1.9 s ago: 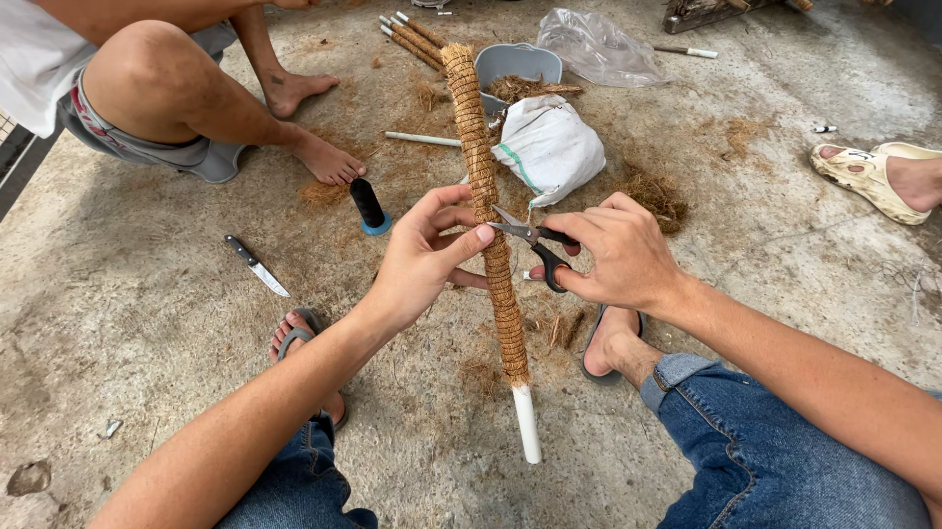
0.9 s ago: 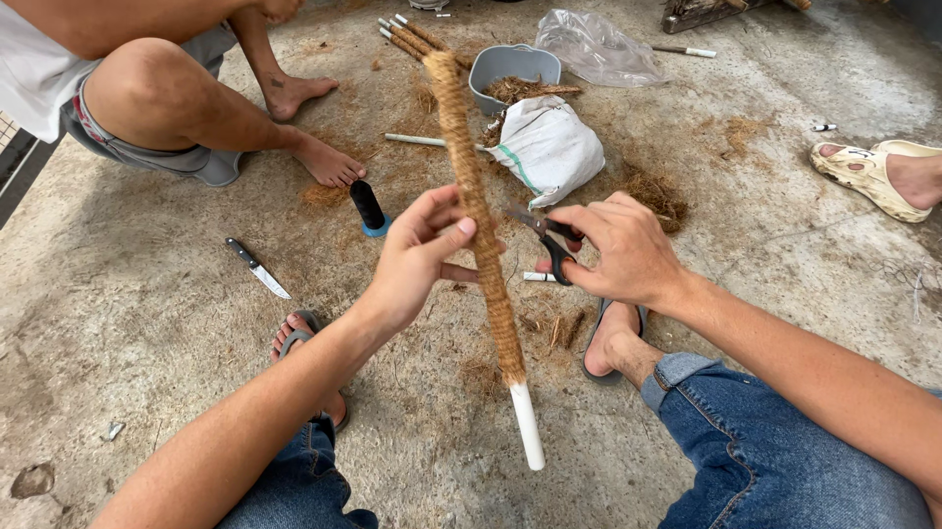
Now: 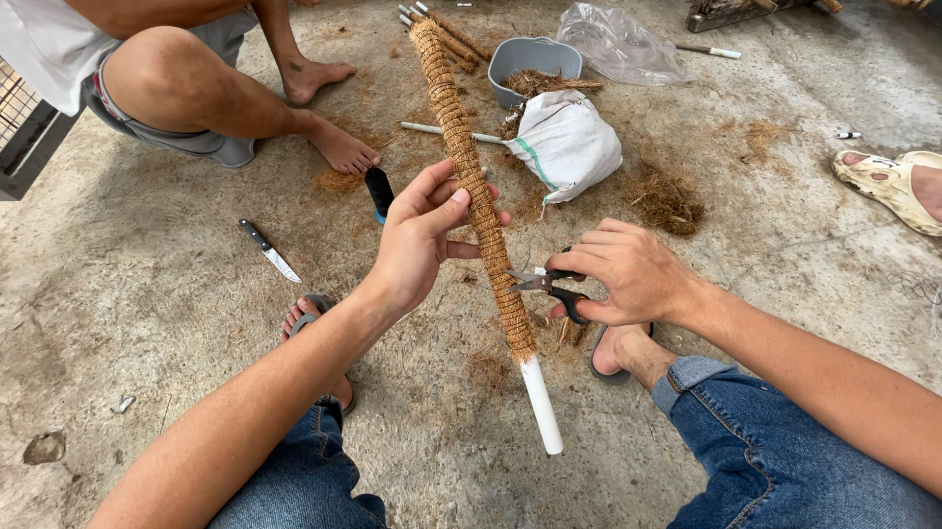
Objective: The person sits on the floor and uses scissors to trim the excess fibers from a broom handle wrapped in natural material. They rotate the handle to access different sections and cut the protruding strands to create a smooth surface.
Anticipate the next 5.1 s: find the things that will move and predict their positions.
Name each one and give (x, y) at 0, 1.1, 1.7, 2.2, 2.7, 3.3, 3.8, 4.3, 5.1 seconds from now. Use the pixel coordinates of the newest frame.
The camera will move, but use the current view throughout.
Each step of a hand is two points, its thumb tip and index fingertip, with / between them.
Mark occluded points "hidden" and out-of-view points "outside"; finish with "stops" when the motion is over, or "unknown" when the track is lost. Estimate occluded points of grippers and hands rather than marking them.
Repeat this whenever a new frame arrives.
coir-wrapped white pole: (487, 235) (431, 181) (419, 219) (430, 227) (431, 230) (408, 203) (417, 218) (434, 247) (436, 255)
black-handled scissors: (549, 284) (583, 219) (546, 211) (552, 219) (551, 221) (556, 217) (554, 217) (562, 212) (577, 194)
left hand: (461, 193)/(468, 156) (487, 203)/(479, 180) (504, 191)/(471, 177) (510, 197)/(479, 184) (505, 195)/(471, 177) (490, 186)/(459, 169) (503, 198)/(475, 181) (513, 211)/(480, 190) (508, 210)/(477, 185)
right hand: (580, 300)/(556, 266) (558, 242)/(577, 186) (526, 254)/(559, 222) (533, 254)/(563, 228) (533, 259)/(567, 239) (540, 250)/(570, 222) (545, 245)/(563, 220) (542, 250)/(570, 226) (558, 231)/(585, 215)

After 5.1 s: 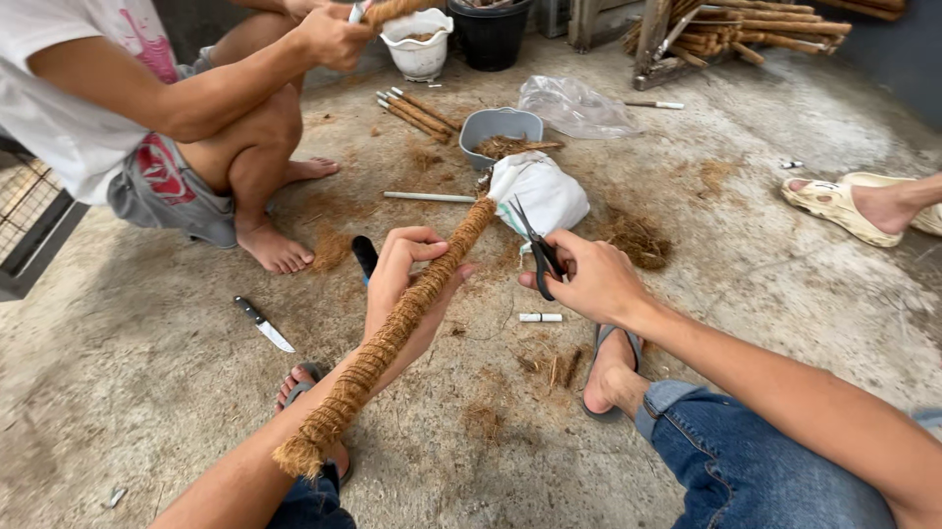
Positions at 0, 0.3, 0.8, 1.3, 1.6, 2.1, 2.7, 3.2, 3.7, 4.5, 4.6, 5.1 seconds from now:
coir-wrapped white pole: (409, 313) (422, 320) (424, 328) (433, 331) (433, 332) (435, 332) (431, 332) (427, 331) (432, 328) (447, 337) stops
black-handled scissors: (536, 244) (541, 246) (540, 247) (546, 253) (547, 249) (553, 244) (546, 254) (555, 244) (552, 253) stops
left hand: (470, 266)/(439, 248) (479, 278)/(453, 259) (479, 289)/(457, 265) (472, 292)/(467, 273) (470, 301)/(468, 280) (469, 303)/(472, 282) (474, 294)/(465, 276) (476, 292)/(461, 275) (466, 295)/(466, 276) (468, 316)/(486, 297) stops
right hand: (522, 279)/(546, 261) (524, 282)/(550, 263) (536, 276)/(542, 260) (531, 290)/(552, 267) (548, 275)/(549, 259) (549, 270)/(551, 253) (531, 291)/(554, 270) (543, 278)/(552, 262) (542, 288)/(555, 266) (537, 291)/(560, 268) (551, 279)/(555, 260) (548, 281)/(552, 261)

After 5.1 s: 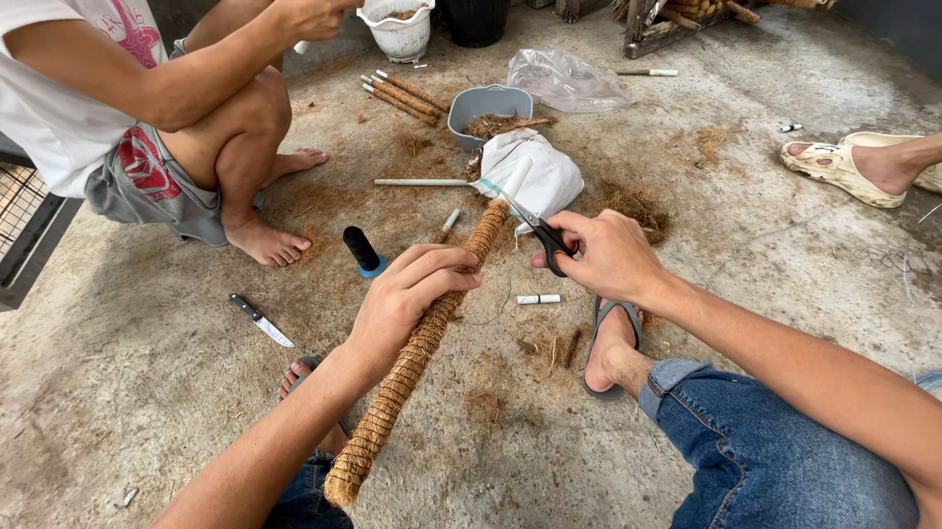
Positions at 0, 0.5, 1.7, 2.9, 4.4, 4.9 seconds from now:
coir-wrapped white pole: (433, 323) (438, 325) (455, 332) (515, 291) (483, 251) (461, 256)
black-handled scissors: (540, 229) (523, 256) (524, 242) (562, 200) (538, 229) (537, 252)
left hand: (452, 302)/(472, 280) (451, 303)/(470, 286) (465, 318)/(480, 299) (503, 280)/(517, 284) (482, 264)/(483, 267) (466, 256)/(452, 245)
right hand: (539, 261)/(543, 239) (530, 293)/(540, 256) (530, 265)/(531, 253) (522, 240)/(530, 217) (537, 259)/(544, 233) (539, 271)/(539, 239)

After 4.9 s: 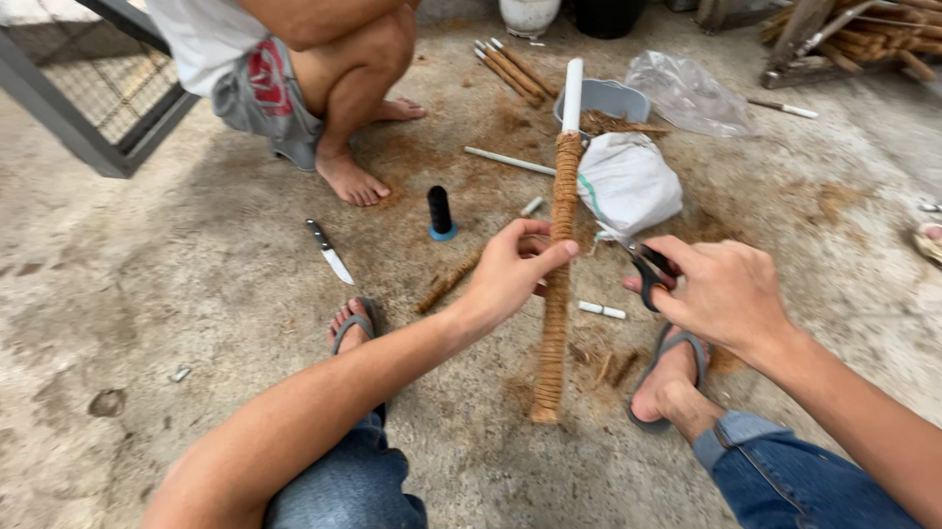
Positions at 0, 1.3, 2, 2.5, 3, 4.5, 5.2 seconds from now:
coir-wrapped white pole: (561, 247) (575, 251) (567, 236) (577, 255) (586, 272) (543, 218) (554, 228)
black-handled scissors: (642, 264) (634, 254) (628, 250) (600, 252) (655, 284) (601, 268) (602, 267)
left hand: (569, 249)/(553, 234) (587, 272)/(562, 249) (576, 259)/(558, 242) unknown
right hand: (638, 285)/(647, 252) (640, 281)/(645, 253) (630, 276)/(630, 248) (621, 274)/(624, 257) (683, 314)/(679, 284) (624, 286)/(611, 239) (630, 286)/(609, 234)

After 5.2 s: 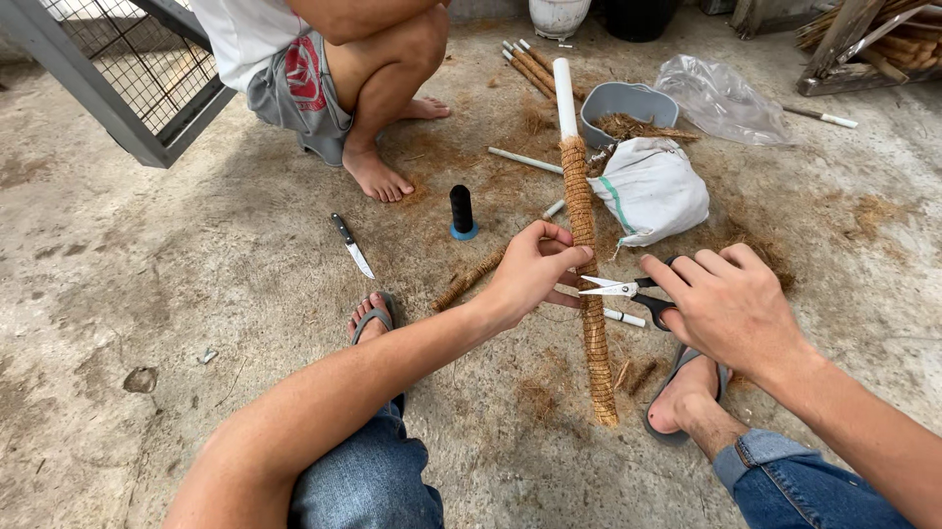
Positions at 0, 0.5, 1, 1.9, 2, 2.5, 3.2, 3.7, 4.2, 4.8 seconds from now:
coir-wrapped white pole: (584, 247) (570, 230) (575, 231) (608, 266) (610, 269) (608, 273) (612, 279) (608, 280) (612, 280) (614, 271)
black-handled scissors: (634, 292) (636, 312) (642, 293) (660, 275) (659, 271) (664, 272) (670, 273) (670, 275) (668, 276) (690, 261)
left hand: (587, 251)/(572, 240) (581, 251)/(573, 237) (588, 254)/(576, 243) (602, 277)/(615, 266) (603, 278)/(618, 267) (602, 275)/(620, 271) (606, 280)/(622, 274) (603, 277)/(619, 271) (612, 288)/(617, 276) (603, 285)/(623, 277)
right hand: (664, 315)/(644, 258) (667, 326)/(647, 279) (667, 314)/(658, 281) (671, 298)/(670, 262) (672, 294)/(672, 262) (673, 296)/(673, 263) (681, 295)/(681, 264) (670, 294)/(682, 264) (670, 293)/(680, 269) (663, 291)/(691, 258)

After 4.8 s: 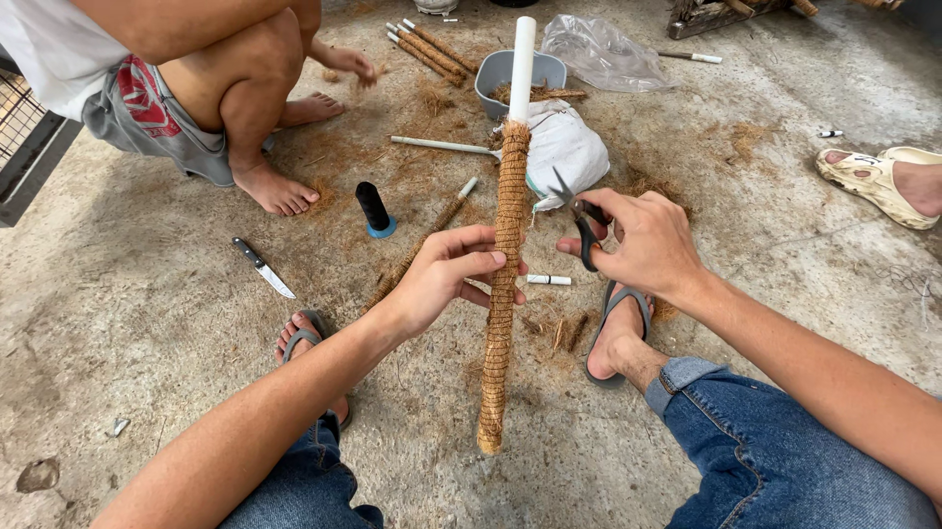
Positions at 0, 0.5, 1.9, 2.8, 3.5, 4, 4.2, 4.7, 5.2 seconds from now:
coir-wrapped white pole: (508, 240) (513, 248) (516, 254) (516, 257) (512, 259) (512, 251) (510, 253) (507, 254) (519, 274)
black-handled scissors: (578, 213) (581, 213) (562, 230) (562, 227) (566, 226) (559, 244) (562, 242) (569, 220) (571, 221)
left hand: (499, 257)/(519, 243) (503, 262)/(529, 246) (508, 264)/(523, 252) (518, 270)/(519, 253) (510, 261)/(516, 253) (502, 251)/(522, 246) (502, 251)/(523, 249) (495, 250)/(527, 243) (505, 265)/(547, 262)
right hand: (559, 249)/(580, 210) (570, 239)/(580, 214) (568, 253)/(567, 213) (564, 248)/(572, 212) (568, 246)/(574, 220) (572, 269)/(556, 224) (567, 256)/(564, 228) (555, 256)/(572, 215) (568, 244)/(574, 214)

